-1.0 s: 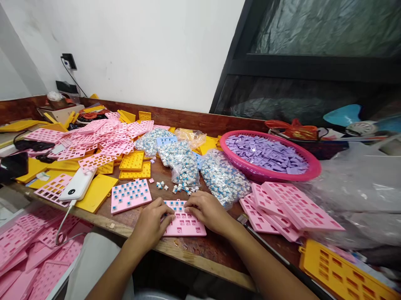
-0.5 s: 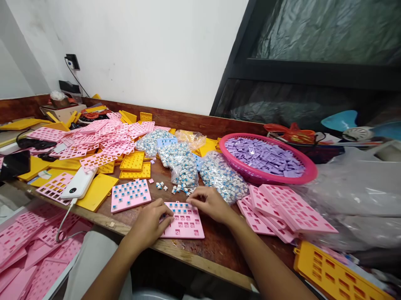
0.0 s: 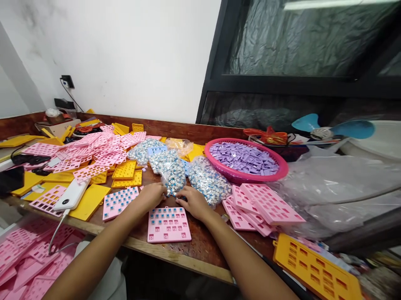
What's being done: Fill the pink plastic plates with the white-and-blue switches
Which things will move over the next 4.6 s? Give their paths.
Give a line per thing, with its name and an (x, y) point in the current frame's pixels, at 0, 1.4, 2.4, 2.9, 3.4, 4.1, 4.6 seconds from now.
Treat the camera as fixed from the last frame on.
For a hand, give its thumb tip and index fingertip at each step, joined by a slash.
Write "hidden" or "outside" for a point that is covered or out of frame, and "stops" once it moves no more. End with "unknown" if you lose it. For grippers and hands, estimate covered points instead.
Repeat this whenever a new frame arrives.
left hand: (164, 197)/(166, 197) (166, 220)/(170, 223) (167, 221)/(169, 223) (147, 198)/(156, 193) (146, 200)/(148, 204) (149, 229)/(159, 231) (148, 230)/(158, 225)
right hand: (178, 200)/(176, 198) (175, 216)/(176, 215) (178, 212)/(178, 215) (178, 211)/(177, 214) (176, 213)/(176, 214) (155, 194)/(151, 194) (170, 193)/(168, 195)

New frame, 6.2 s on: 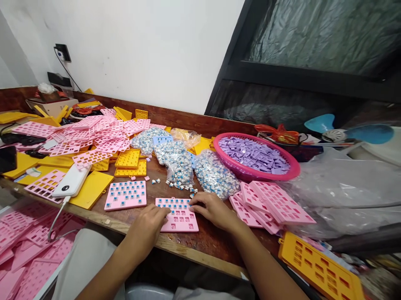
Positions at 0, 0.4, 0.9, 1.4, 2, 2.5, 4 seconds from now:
white-and-blue switch: (189, 205) (191, 206) (191, 208) (193, 196) (192, 202) hidden hidden
left hand: (165, 217)/(171, 215) (163, 217)/(167, 220) (164, 215)/(166, 217) (150, 183)/(152, 184) (157, 191)/(162, 189) (160, 226)/(168, 228) (153, 191)/(158, 188)
right hand: (190, 206)/(189, 207) (189, 206)/(191, 207) (189, 207)/(190, 208) (196, 197)/(193, 193) (191, 203)/(191, 202) (175, 214)/(175, 212) (191, 191)/(190, 189)

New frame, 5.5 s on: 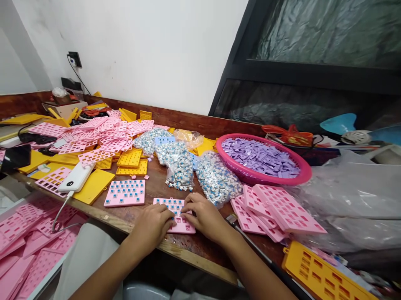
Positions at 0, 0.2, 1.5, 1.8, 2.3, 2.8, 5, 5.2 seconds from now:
white-and-blue switch: hidden hidden (193, 201) (185, 218) hidden hidden hidden hidden
left hand: (174, 220)/(175, 219) (175, 220)/(175, 220) (169, 185)/(173, 186) (170, 181)/(172, 182) (170, 230)/(174, 229) (173, 224)/(172, 230) (177, 231)/(175, 213) (173, 232)/(169, 215)
right hand: (183, 213)/(181, 215) (182, 214)/(181, 218) (195, 206)/(190, 201) (183, 220)/(181, 217) (181, 219)/(180, 222) (178, 220)/(179, 221) (189, 196)/(187, 194) (193, 202)/(189, 195)

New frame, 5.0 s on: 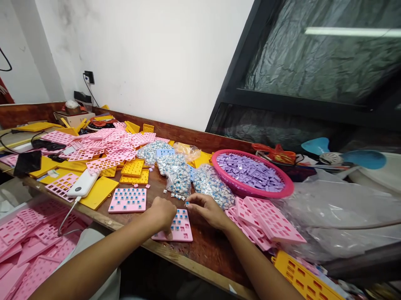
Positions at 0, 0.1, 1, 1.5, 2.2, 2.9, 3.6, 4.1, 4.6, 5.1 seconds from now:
white-and-blue switch: (187, 203) (189, 208) (192, 213) (187, 223) hidden hidden hidden hidden hidden hidden
white-and-blue switch: hidden hidden hidden hidden hidden hidden hidden (180, 199) (182, 228) hidden
left hand: (175, 237)/(173, 221) (172, 239)/(169, 222) (167, 196)/(172, 195) (185, 222)/(195, 220) (183, 227)/(187, 229) (180, 225)/(189, 226) (182, 226)/(187, 227) (179, 226)/(183, 228) (179, 240)/(178, 212) (178, 239)/(178, 213)
right hand: (187, 205)/(186, 203) (191, 210)/(187, 204) (192, 214)/(191, 213) (186, 226)/(189, 225) (186, 222)/(186, 224) (186, 222)/(184, 223) (187, 218)/(186, 218) (180, 199)/(182, 199) (182, 228)/(182, 228) (179, 233)/(175, 232)

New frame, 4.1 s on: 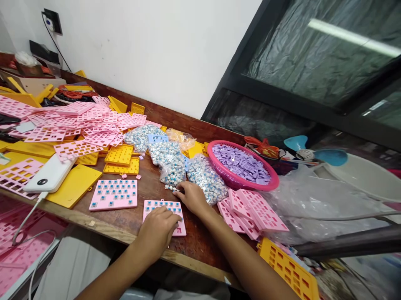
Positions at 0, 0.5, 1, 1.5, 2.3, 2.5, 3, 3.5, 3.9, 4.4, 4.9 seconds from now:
pink plastic plate: (164, 217) (160, 218) (160, 217) (158, 216) (158, 214) (160, 209) (115, 191) (112, 200) (112, 195) stops
pink plate filled with switches: (115, 194) (115, 194) (115, 194) (115, 194) (115, 194) (115, 194) (106, 184) stops
pink plastic plate: (263, 210) (263, 210) (263, 210) (263, 210) (263, 210) (263, 210) (253, 210) (257, 212) (280, 208) (185, 223) (168, 222)
white-and-blue switch: (175, 191) (181, 227) hidden hidden hidden hidden hidden hidden hidden hidden hidden
left hand: (177, 223)/(181, 224) (177, 239)/(175, 208) (176, 237)/(175, 208) (175, 238)/(181, 218) (173, 237)/(171, 203) (174, 234)/(172, 202) (119, 196)/(117, 176) (142, 216)/(148, 194) (171, 190)/(170, 187) (167, 188)/(168, 187) (167, 187)/(168, 185)
right hand: (175, 192)/(177, 191) (181, 226)/(180, 226) (178, 232)/(173, 231) (177, 233)/(174, 233) (175, 243)/(170, 236) (200, 239)/(200, 223) (271, 233)/(267, 224) (260, 223)/(254, 216) (306, 220)/(300, 213) (191, 246)/(183, 239) (160, 234)/(164, 216)

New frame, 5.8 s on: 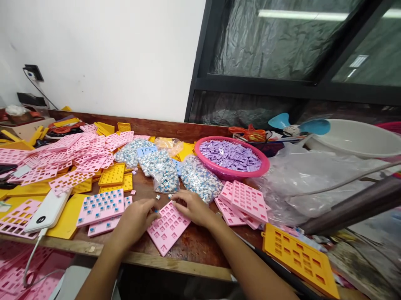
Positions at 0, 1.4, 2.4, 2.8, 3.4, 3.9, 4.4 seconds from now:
pink plastic plate: (169, 226) (164, 223) (159, 225) (160, 225) (160, 225) (163, 224) (164, 224)
white-and-blue switch: hidden hidden hidden hidden (166, 201) (161, 208) hidden
left hand: (157, 212)/(156, 213) (151, 218)/(152, 218) (146, 213)/(149, 218) (145, 217)/(148, 219) (145, 215)/(149, 220) (150, 222)/(151, 218) (153, 196)/(154, 198)
right hand: (175, 203)/(170, 200) (171, 209)/(167, 207) (154, 214)/(153, 217) (165, 197)/(163, 197) (166, 200)/(165, 200) (162, 209)/(160, 207) (162, 210)/(157, 211)

